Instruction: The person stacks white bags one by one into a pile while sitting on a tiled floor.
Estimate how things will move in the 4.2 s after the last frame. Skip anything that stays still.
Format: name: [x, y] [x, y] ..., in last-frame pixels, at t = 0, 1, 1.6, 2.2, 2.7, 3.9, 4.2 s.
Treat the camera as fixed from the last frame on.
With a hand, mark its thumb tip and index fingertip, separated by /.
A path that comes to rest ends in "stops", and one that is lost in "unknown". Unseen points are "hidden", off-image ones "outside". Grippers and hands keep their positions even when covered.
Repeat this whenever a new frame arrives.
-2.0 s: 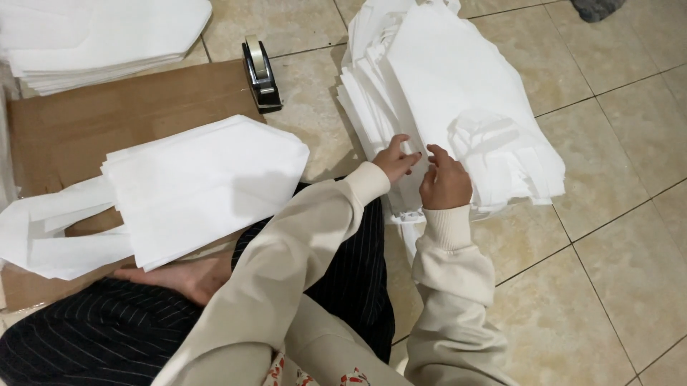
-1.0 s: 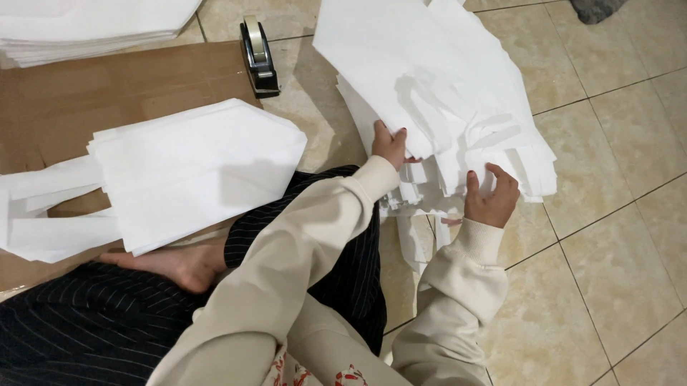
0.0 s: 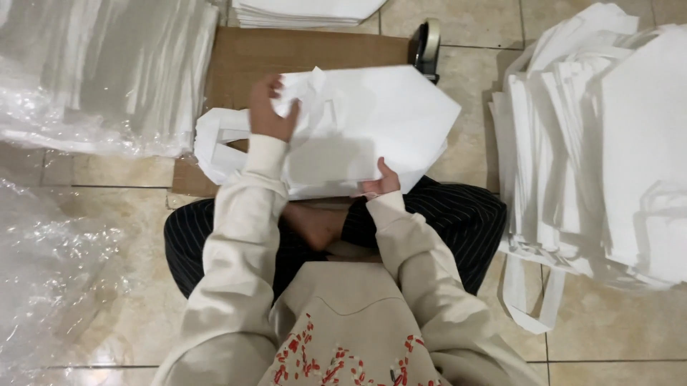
white fabric tote bag: [360, 129] [332, 139] [332, 137] [337, 138] [347, 139] hidden hidden
stack of white tote bags: [225, 150] [225, 150] [225, 150] [225, 150] [310, 115] [339, 129] [337, 124]
left hand: [296, 100]/[279, 75] [328, 145]/[328, 130] [285, 134]/[269, 113] [288, 134]/[269, 116] [330, 144]/[318, 110] [352, 156]/[362, 154] [369, 159]/[366, 151]
right hand: [376, 157]/[366, 155] [351, 193]/[352, 200] [389, 140]/[411, 120] [391, 139]/[413, 120] [435, 149]/[454, 135] [403, 169]/[419, 163] [400, 167]/[411, 159]

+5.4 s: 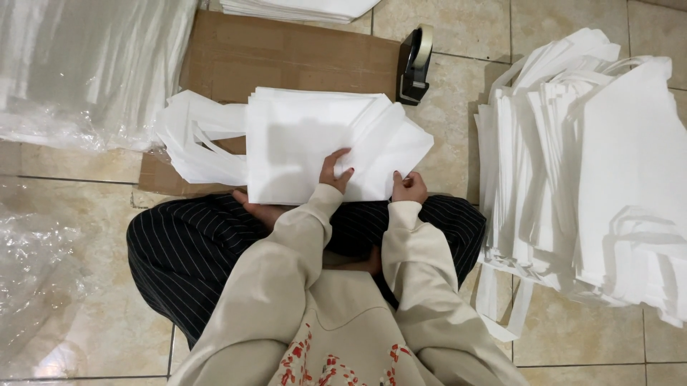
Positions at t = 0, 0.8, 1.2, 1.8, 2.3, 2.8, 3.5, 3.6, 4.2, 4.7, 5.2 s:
left hand: [351, 166]/[348, 149] [349, 161]/[349, 138] [340, 157]/[341, 141] [364, 188]/[361, 147] [347, 169]/[337, 135] [349, 171]/[337, 138] [346, 169]/[337, 137] [342, 164]/[327, 136] [344, 167]/[330, 135] [344, 167]/[329, 134] [359, 186]/[354, 142]
right hand: [397, 173]/[403, 178] [389, 179]/[396, 168] [388, 172]/[397, 172] [380, 193]/[388, 173] [385, 177]/[406, 172] [383, 175]/[404, 167] [393, 174]/[395, 161] [402, 175]/[410, 169] [389, 176]/[400, 175] [382, 177]/[383, 184] [377, 179]/[379, 163]

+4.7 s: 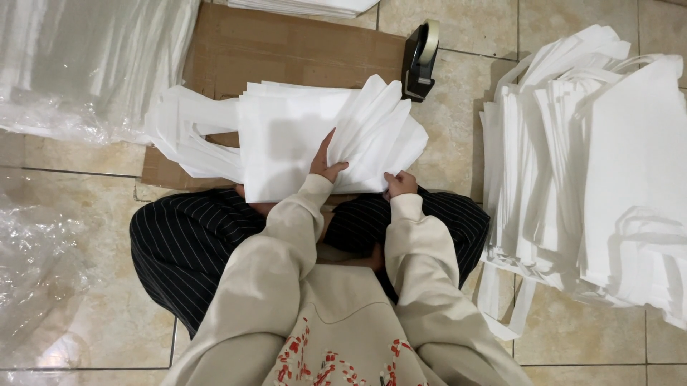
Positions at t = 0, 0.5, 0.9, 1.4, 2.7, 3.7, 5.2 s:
left hand: [347, 164]/[333, 131] [363, 183]/[358, 139] [352, 168]/[337, 128] [364, 176]/[348, 131] [364, 199]/[360, 145] [362, 177]/[346, 134] [301, 137]/[293, 122]
right hand: [385, 174]/[386, 181] [380, 176]/[382, 160] [391, 176]/[409, 166] [377, 174]/[380, 157] [376, 180]/[375, 164] [374, 180]/[381, 156] [404, 146]/[424, 156]

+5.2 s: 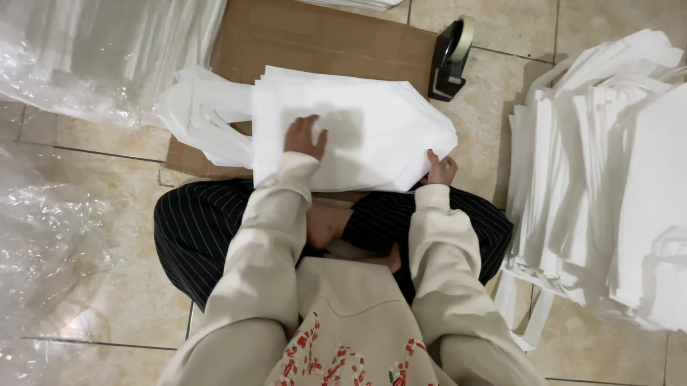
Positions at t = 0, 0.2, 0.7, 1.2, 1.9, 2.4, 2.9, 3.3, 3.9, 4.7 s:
stack of white tote bags: [338, 131] [344, 130] [351, 132] [358, 127] [342, 130] [346, 115] [338, 110] [330, 95] [351, 119] [350, 131]
left hand: [325, 132]/[318, 117] [274, 122]/[260, 112] [299, 124]/[276, 122] [307, 120]/[280, 113] [291, 110]/[260, 108] [260, 133]/[240, 123] [262, 135]/[243, 118] [291, 108]/[265, 83] [282, 123]/[280, 117] [292, 132]/[284, 124]
right hand: [429, 148]/[448, 158] [437, 137]/[464, 147] [432, 146]/[451, 132] [438, 157]/[451, 144] [455, 143]/[465, 115] [453, 150]/[470, 114] [429, 148]/[463, 93] [418, 136]/[446, 86] [460, 136]/[473, 110] [431, 142]/[447, 129]

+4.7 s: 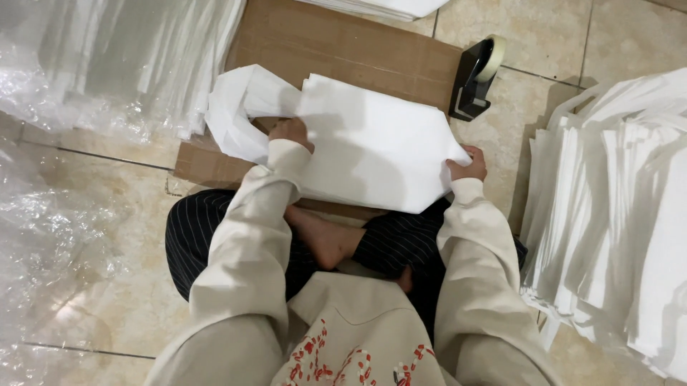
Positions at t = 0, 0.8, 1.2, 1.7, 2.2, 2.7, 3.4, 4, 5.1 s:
stack of white tote bags: [365, 145] [366, 153] [375, 153] [372, 150] [376, 147] [375, 150] [379, 151] [376, 152] [384, 147]
left hand: [306, 143]/[297, 134] [251, 135]/[246, 121] [326, 167]/[326, 151] [323, 177]/[327, 163] [303, 172]/[289, 161] [320, 176]/[321, 164] [274, 159]/[262, 151] [303, 170]/[292, 152] [306, 171]/[294, 159]
right hand: [447, 160]/[465, 148] [322, 200]/[326, 170] [347, 183]/[362, 153] [325, 207]/[332, 157] [329, 199]/[333, 166] [326, 207]/[340, 158] [354, 171]/[367, 157] [361, 167]/[370, 157] [343, 173]/[346, 154]

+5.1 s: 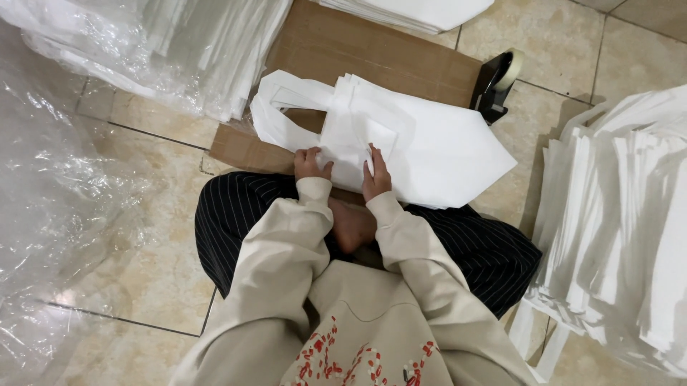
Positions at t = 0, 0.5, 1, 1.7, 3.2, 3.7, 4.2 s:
left hand: [330, 162]/[319, 150] [330, 158]/[320, 147] [330, 159]/[319, 152] [341, 159]/[340, 153] [332, 161]/[330, 149] [339, 144]/[337, 147] [289, 136]/[262, 140]
right hand: [368, 162]/[371, 146] [358, 160]/[361, 152] [375, 151]/[387, 160] [394, 155]/[400, 172] [382, 137]/[397, 156] [372, 151]/[385, 152] [382, 150]/[394, 158]

